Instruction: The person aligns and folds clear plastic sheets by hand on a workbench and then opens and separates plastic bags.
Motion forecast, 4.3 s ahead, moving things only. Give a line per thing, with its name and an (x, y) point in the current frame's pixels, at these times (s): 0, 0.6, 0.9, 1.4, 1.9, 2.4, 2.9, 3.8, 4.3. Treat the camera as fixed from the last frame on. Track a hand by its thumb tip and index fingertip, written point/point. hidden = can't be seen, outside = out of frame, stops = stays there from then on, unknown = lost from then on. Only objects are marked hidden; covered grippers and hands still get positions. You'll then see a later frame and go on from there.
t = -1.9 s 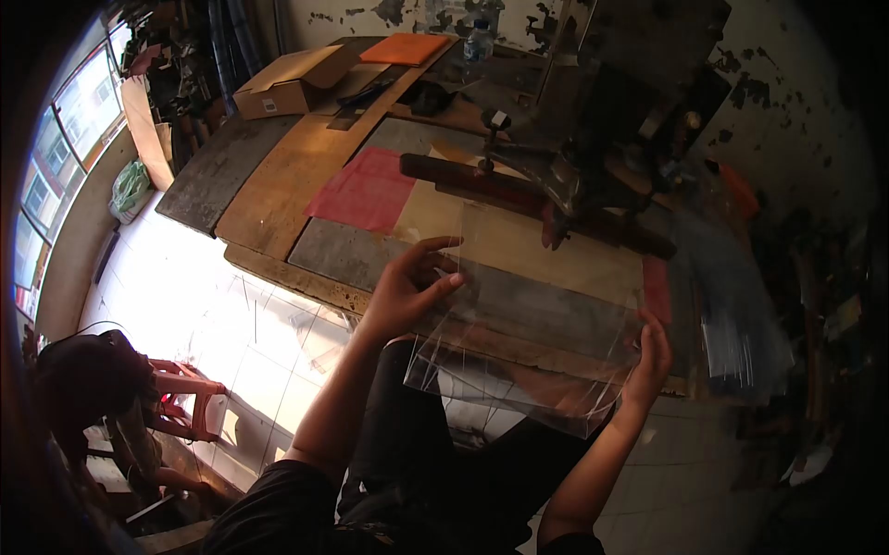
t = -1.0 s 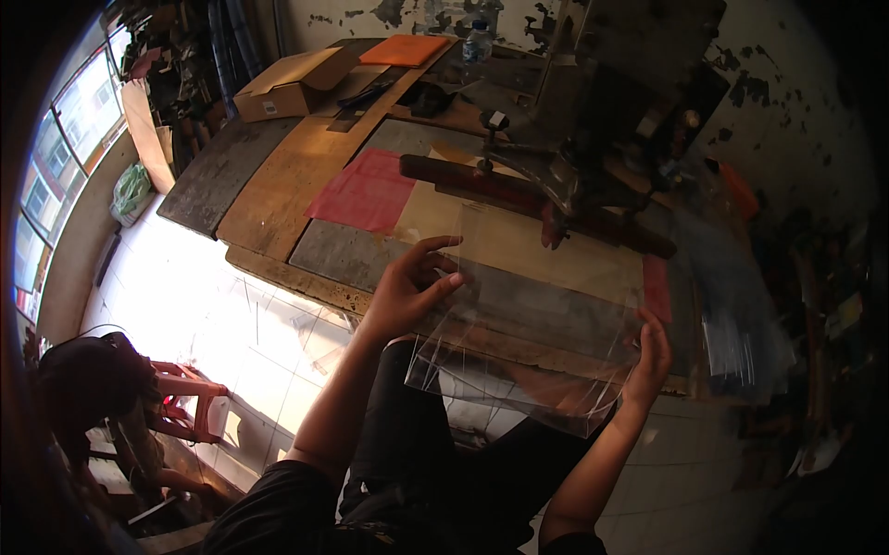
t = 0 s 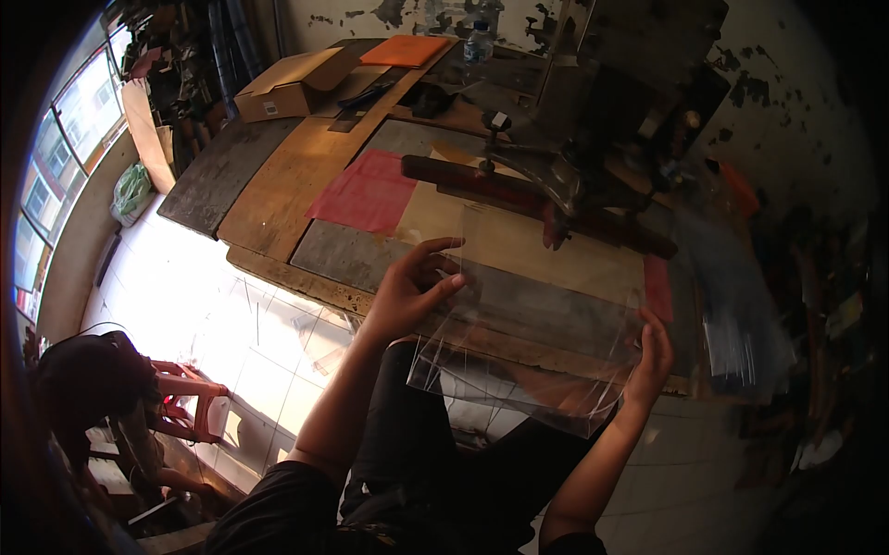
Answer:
clear plastic bag: (528, 323) (528, 324) (527, 331) (511, 355) (471, 367) (450, 379) (451, 381) (464, 418) (473, 409)
left hand: (461, 280)/(457, 241) (461, 280)/(456, 243) (462, 279)/(457, 240) (516, 401)/(520, 368) (523, 420)/(520, 367) (474, 389)/(475, 382) (476, 398)/(476, 387) (491, 412)/(495, 406) (498, 425)/(496, 419)
right hand: (650, 323)/(643, 310) (650, 324)/(643, 311) (651, 325)/(644, 310) (625, 354)/(617, 334) (546, 416)/(570, 371) (503, 434)/(533, 376) (494, 439)/(530, 391) (503, 435)/(523, 388) (534, 443)/(547, 371)

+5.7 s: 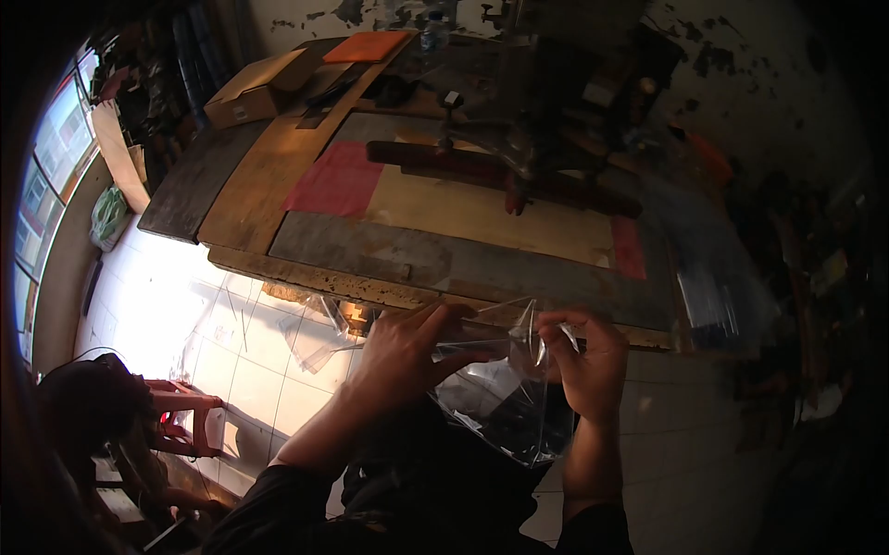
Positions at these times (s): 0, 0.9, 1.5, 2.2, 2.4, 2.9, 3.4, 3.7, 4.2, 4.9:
clear plastic bag: (479, 368) (502, 350) (498, 345) (503, 327) (503, 327) (502, 328) (502, 327) (503, 325) (506, 337) (518, 346)
left hand: (473, 340)/(464, 326) (437, 298)/(434, 293) (430, 273)/(429, 263) (430, 274)/(432, 244) (426, 272)/(429, 243) (423, 263)/(425, 256) (421, 262)/(424, 262) (416, 261)/(420, 260) (400, 247)/(407, 246) (389, 233)/(395, 231)
right hand: (542, 328)/(544, 319) (610, 294)/(606, 288) (606, 291)/(601, 291) (606, 286)/(599, 289) (606, 285)/(599, 289) (605, 290)/(598, 291) (604, 294)/(599, 295) (607, 298)/(606, 290) (625, 296)/(621, 280) (648, 282)/(639, 282)

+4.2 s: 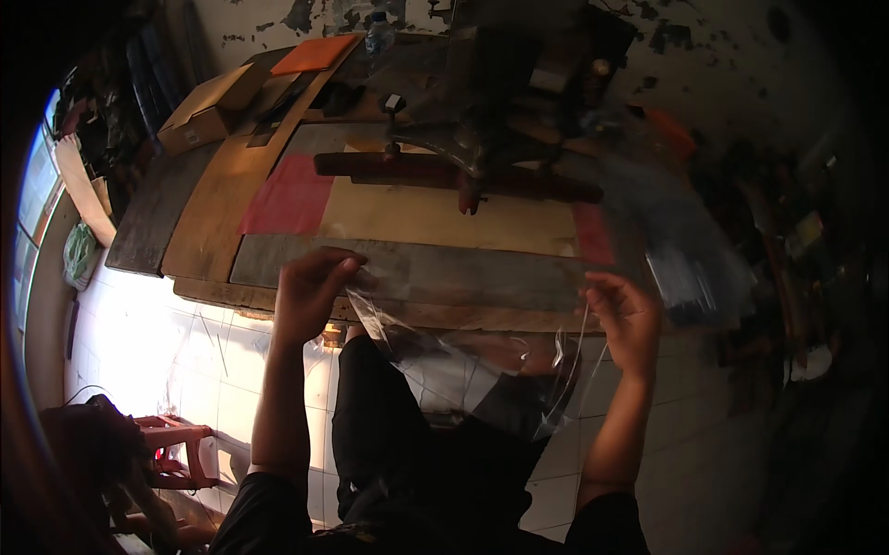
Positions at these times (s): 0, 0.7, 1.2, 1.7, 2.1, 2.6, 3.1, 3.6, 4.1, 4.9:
clear plastic bag: (469, 344) (481, 354) (466, 335) (461, 334) (463, 330) (465, 333) (466, 318) (473, 328) (469, 318) (459, 312)
left hand: (352, 263)/(360, 261) (336, 252)/(343, 249) (365, 277)/(366, 273) (366, 272)/(370, 272) (367, 271)/(368, 272) (362, 280)/(363, 281) (370, 305)/(367, 308) (363, 303)/(362, 305) (383, 232)/(382, 231) (379, 240)/(379, 247)
right hand: (590, 288)/(585, 272) (613, 274)/(603, 273) (568, 290)/(561, 292) (555, 303)/(554, 302) (558, 295)/(551, 296) (563, 295)/(555, 295) (557, 329)/(560, 322) (572, 316)/(575, 311) (567, 249)/(564, 255) (564, 254)/(561, 264)

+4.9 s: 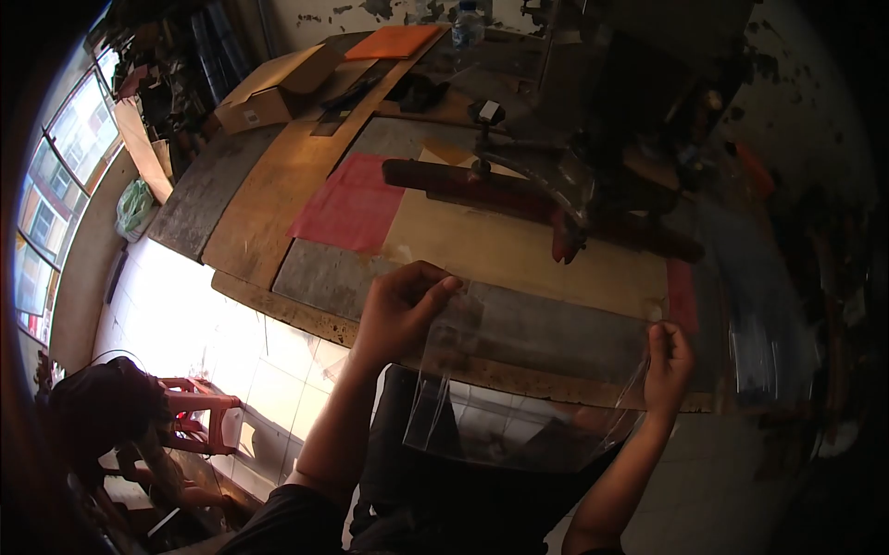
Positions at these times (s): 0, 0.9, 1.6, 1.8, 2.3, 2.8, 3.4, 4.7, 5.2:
clear plastic bag: (531, 377) (533, 377) (533, 378) (532, 378) (536, 343) (542, 349) (540, 346) (540, 343) (539, 338)
left hand: (452, 282)/(451, 286) (454, 284)/(460, 280) (457, 282)/(456, 277) (455, 279)/(454, 275) (468, 231)/(465, 225) (468, 235)/(468, 228) (468, 226)/(467, 223) stops
right hand: (656, 325)/(650, 332) (661, 324)/(653, 329) (662, 324)/(652, 329) (658, 322)/(648, 327) (637, 272)/(643, 270) (645, 278)/(639, 265) (646, 273)/(638, 261) stops

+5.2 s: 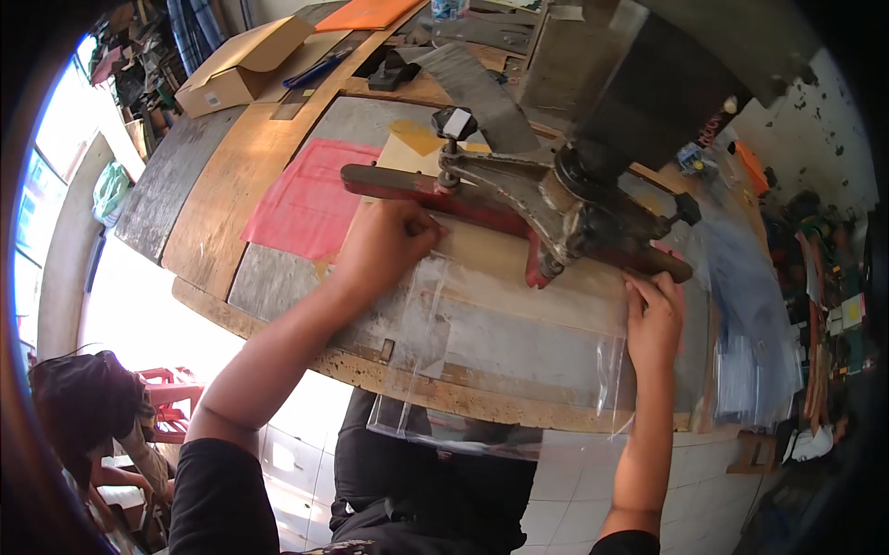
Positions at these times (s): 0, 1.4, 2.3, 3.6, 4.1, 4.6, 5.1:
left hand: (438, 234)/(429, 230) (307, 300)/(283, 267) (304, 300)/(284, 271) (304, 300)/(292, 278) stops
right hand: (635, 288)/(631, 273) (660, 376)/(666, 362) stops

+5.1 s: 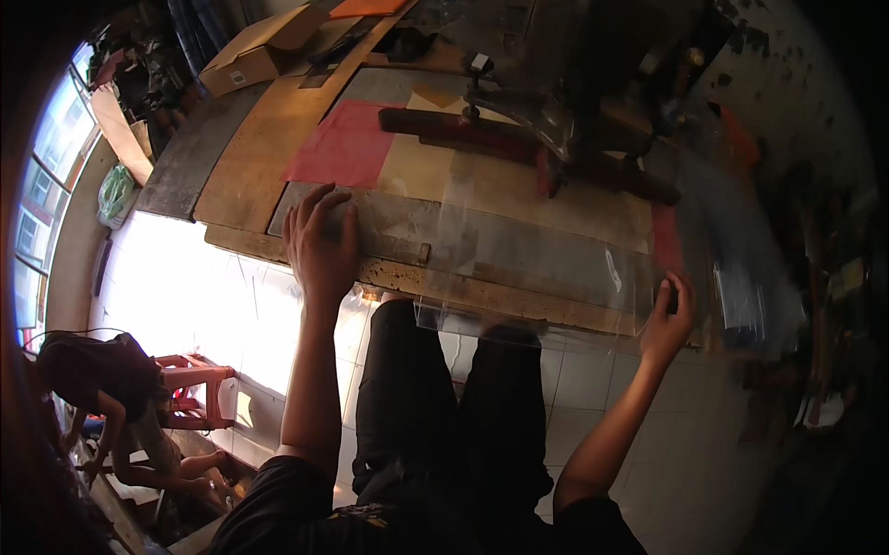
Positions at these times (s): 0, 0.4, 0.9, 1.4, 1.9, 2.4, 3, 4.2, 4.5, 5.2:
clear plastic bag: (539, 254) (539, 254) (539, 254) (539, 254) (543, 260) (546, 250) (550, 304) (534, 298) (535, 298) (543, 307)
left hand: (350, 211)/(344, 196) (352, 210)/(347, 198) (352, 208)/(349, 197) (350, 207)/(350, 198) (349, 213)/(345, 203) (351, 216)/(344, 206) (468, 238)/(456, 205) (443, 228)/(441, 201) (442, 227)/(441, 200) (449, 247)/(450, 212)
right hand: (666, 281)/(669, 275) (667, 282)/(671, 273) (667, 281)/(671, 271) (669, 282)/(673, 274) (665, 262)/(663, 255) (652, 221)/(649, 213) (675, 286)/(678, 265) (658, 278)/(659, 261) (657, 278)/(659, 261) (659, 292)/(663, 260)

